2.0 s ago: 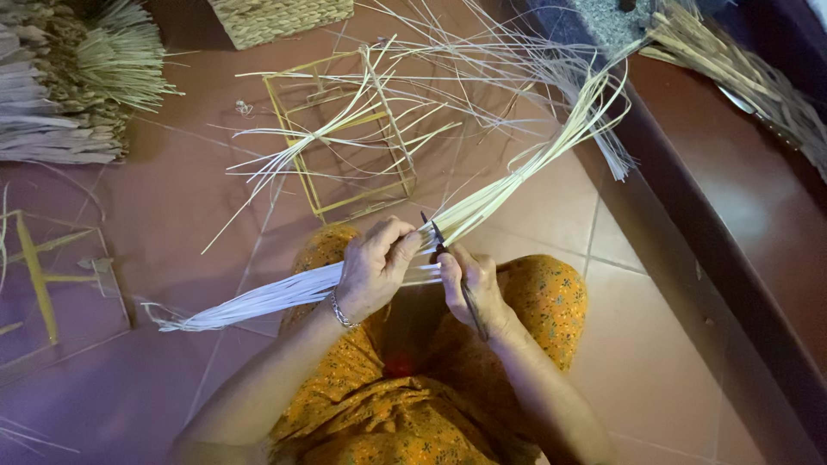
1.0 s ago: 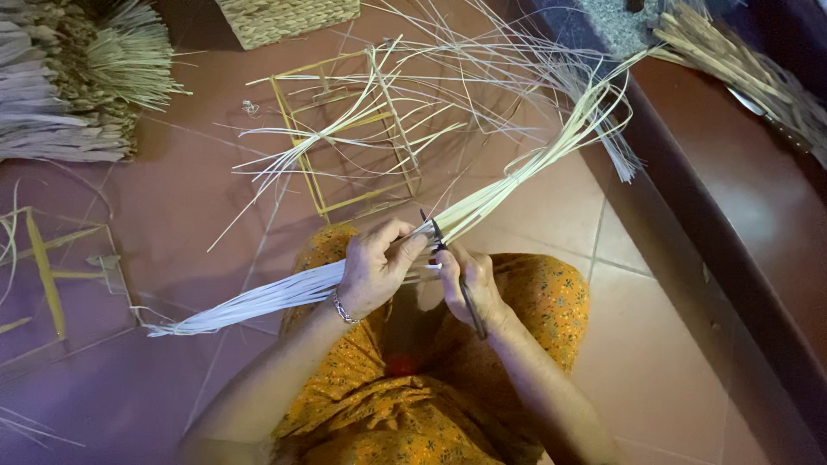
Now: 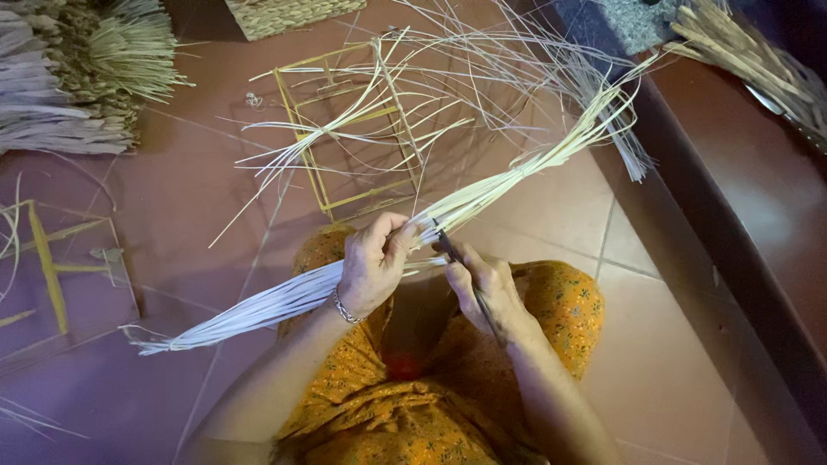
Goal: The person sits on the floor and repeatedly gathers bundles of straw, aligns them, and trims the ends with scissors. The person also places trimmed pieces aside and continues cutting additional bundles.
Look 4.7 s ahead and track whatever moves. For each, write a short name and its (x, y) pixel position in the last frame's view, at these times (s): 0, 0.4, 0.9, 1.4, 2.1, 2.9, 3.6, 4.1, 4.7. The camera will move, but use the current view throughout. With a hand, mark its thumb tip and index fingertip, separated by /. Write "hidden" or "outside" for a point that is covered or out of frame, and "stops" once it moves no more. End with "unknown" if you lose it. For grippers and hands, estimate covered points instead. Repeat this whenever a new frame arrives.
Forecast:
left hand: (413, 225)/(411, 227) (415, 225)/(411, 227) (420, 232)/(415, 230) (417, 228)/(412, 232) (425, 231)/(421, 230) (421, 230)/(419, 232) (421, 234)/(424, 229) (422, 236)/(426, 236) (423, 240)/(429, 238)
right hand: (451, 260)/(440, 240) (453, 258)/(442, 258) (446, 254)/(441, 237) (448, 251)/(441, 250) (451, 259)/(442, 241) (451, 251)/(443, 238) (453, 254)/(442, 236) (452, 251)/(439, 260) (447, 251)/(440, 247)

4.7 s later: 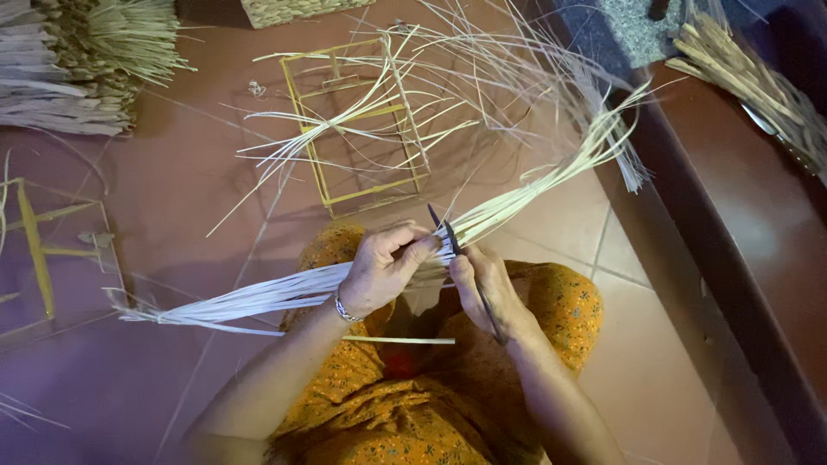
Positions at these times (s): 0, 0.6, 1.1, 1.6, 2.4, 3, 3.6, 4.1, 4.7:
black scissors: (460, 258) (460, 260) (472, 253) (492, 240) (652, 171) (550, 248) stops
pale straw bundle: (392, 262) (352, 276) (331, 280) (319, 274) outside (293, 30) (365, 126) (366, 130) (378, 136)
left hand: (432, 244)/(437, 242) (433, 245)/(427, 251) (430, 229)/(431, 221) (294, 339)/(282, 207) outside outside/(307, 5) (357, 134)/(359, 124) (364, 151)/(349, 149) (366, 151)/(357, 152)
right hand: (456, 256)/(446, 251) (454, 252)/(447, 248) (464, 248)/(452, 245) (466, 232)/(460, 234) (635, 148)/(639, 149) (566, 231)/(573, 233) (540, 252)/(546, 257) (498, 157)/(499, 163) (439, 121)/(446, 124)

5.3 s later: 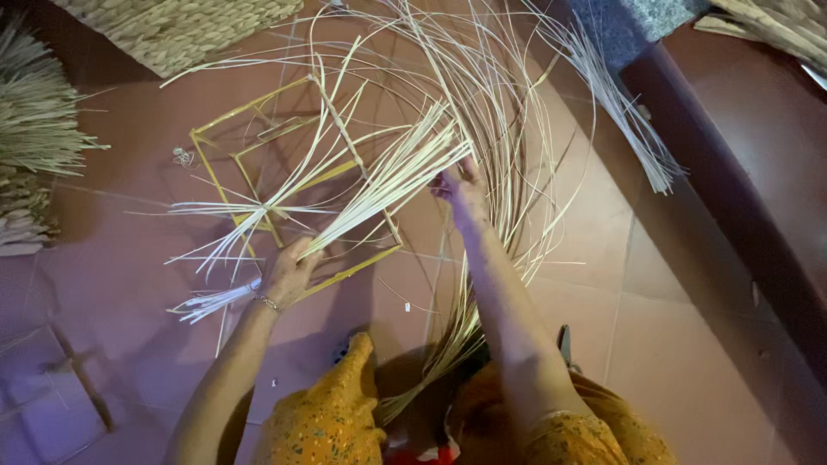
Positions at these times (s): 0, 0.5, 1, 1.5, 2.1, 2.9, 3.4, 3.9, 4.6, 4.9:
pale straw bundle: (329, 232) (334, 229) (354, 221) (365, 211) (342, 213) (324, 207) (322, 204) (309, 222) (213, 240) (170, 267)
bundle of long loose straw: (504, 200) (504, 200) (504, 200) (504, 200) (504, 200) (504, 200) (504, 200) (504, 200) (491, 254) (495, 247)
left hand: (321, 253)/(319, 252) (330, 245)/(331, 239) (345, 220)/(345, 211) (336, 231)/(336, 210) (291, 243)/(289, 229) (253, 247)/(248, 230) (242, 256)/(241, 244) (248, 258)/(247, 240) (173, 303)/(164, 281) (181, 273)/(191, 256)
right hand: (442, 163)/(446, 147) (449, 155)/(449, 141) (464, 140)/(446, 136) (464, 120)/(450, 133) (461, 107)/(444, 129) (437, 108)/(437, 127) (429, 100)/(426, 117) (438, 144)/(429, 139) (408, 357)/(426, 369) (430, 349)/(438, 352)

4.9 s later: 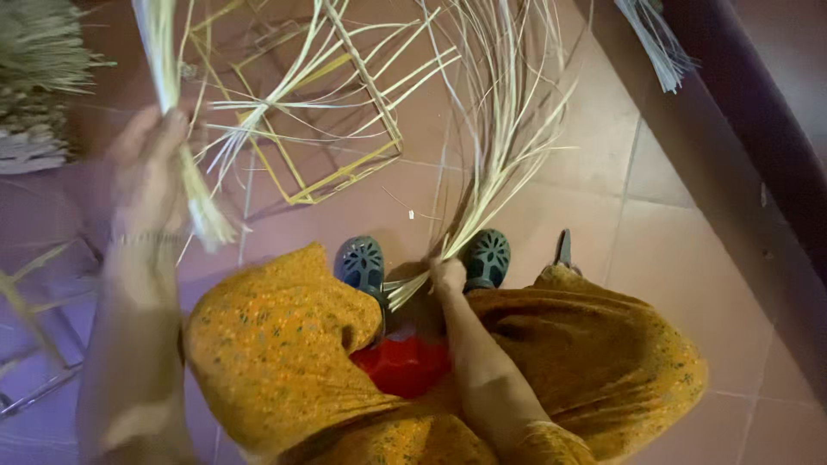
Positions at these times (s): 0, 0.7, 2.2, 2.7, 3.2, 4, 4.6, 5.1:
pale straw bundle: (171, 110) (374, 38) (562, 41) (522, 35) (530, 49) (531, 46) (510, 33) outside
bundle of long loose straw: (498, 149) outside hidden hidden hidden hidden hidden hidden
left hand: (181, 115)/(189, 103) (386, 81)/(393, 64) (299, 56)/(360, 41) (270, 61)/(290, 21) (378, 191)/(371, 191) (359, 170)/(344, 176) (175, 127)/(204, 69) (425, 150)/(355, 1)
right hand: (433, 248)/(441, 253) (584, 76)/(570, 86) (544, 48)/(534, 30) (476, 47)/(469, 35) (471, 49)/(467, 48) (471, 51)/(464, 49) (474, 53)/(468, 37) (397, 89)/(400, 81)

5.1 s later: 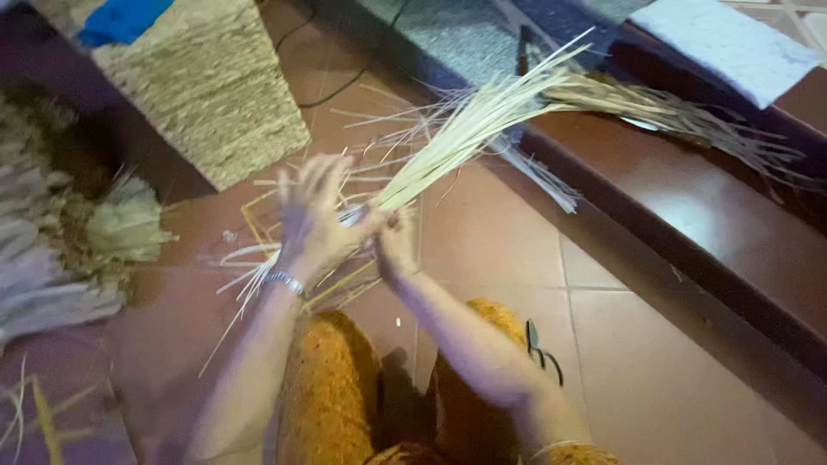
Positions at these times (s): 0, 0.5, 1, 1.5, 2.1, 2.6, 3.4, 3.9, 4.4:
pale straw bundle: (433, 158) (400, 143) (325, 203) (358, 218) (382, 242) (401, 283) (426, 267) (517, 266) (525, 276)
left hand: (383, 220)/(345, 159) (391, 182)/(384, 178) (352, 213)/(322, 188) (327, 243)/(309, 250) (280, 302)/(279, 303) (299, 357)/(293, 302) (411, 290)/(412, 278) (474, 269)/(461, 274) (529, 281)/(518, 279)
right hand: (371, 207)/(373, 205) (298, 245)/(300, 225) (388, 176)/(355, 174) (426, 149)/(421, 147) (428, 190)/(424, 188) (429, 237)/(412, 274) (578, 209)/(558, 201) outside outside

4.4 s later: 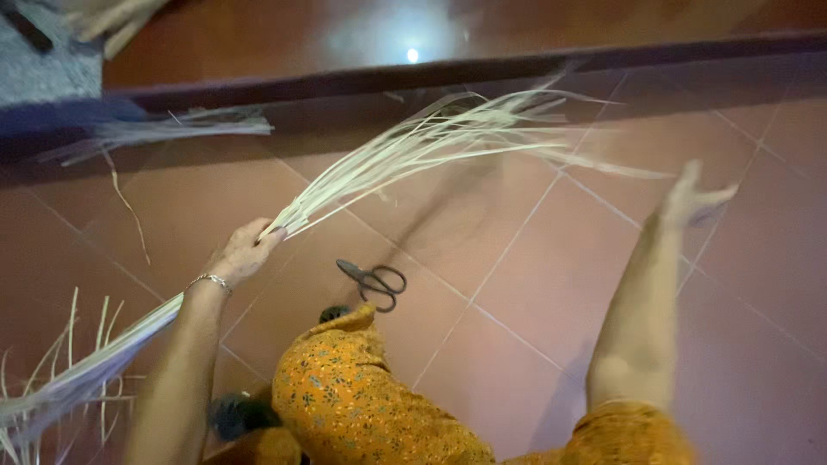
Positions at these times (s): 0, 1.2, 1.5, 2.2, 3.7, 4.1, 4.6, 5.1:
black scissors: (371, 282) (352, 279) (368, 270) (349, 264) (384, 261) (379, 252) (378, 255) (378, 259)
pale straw bundle: (274, 230) (269, 254) (278, 258) (296, 258) (346, 250) (347, 253) (345, 252) (343, 260)
left hand: (279, 234)/(275, 236) (278, 252)/(277, 253) (283, 257)/(284, 258) (298, 255)/(298, 272) (349, 248)/(340, 263) (351, 253)/(345, 267) (347, 253)/(340, 264) (356, 262)/(355, 245)
right hand: (699, 152)/(750, 177) (353, 291)/(363, 269) (368, 285)/(370, 271) (347, 266)/(342, 249) (379, 261)/(381, 273) (377, 251)/(375, 258) (376, 254)/(377, 263) (376, 258)/(376, 266)

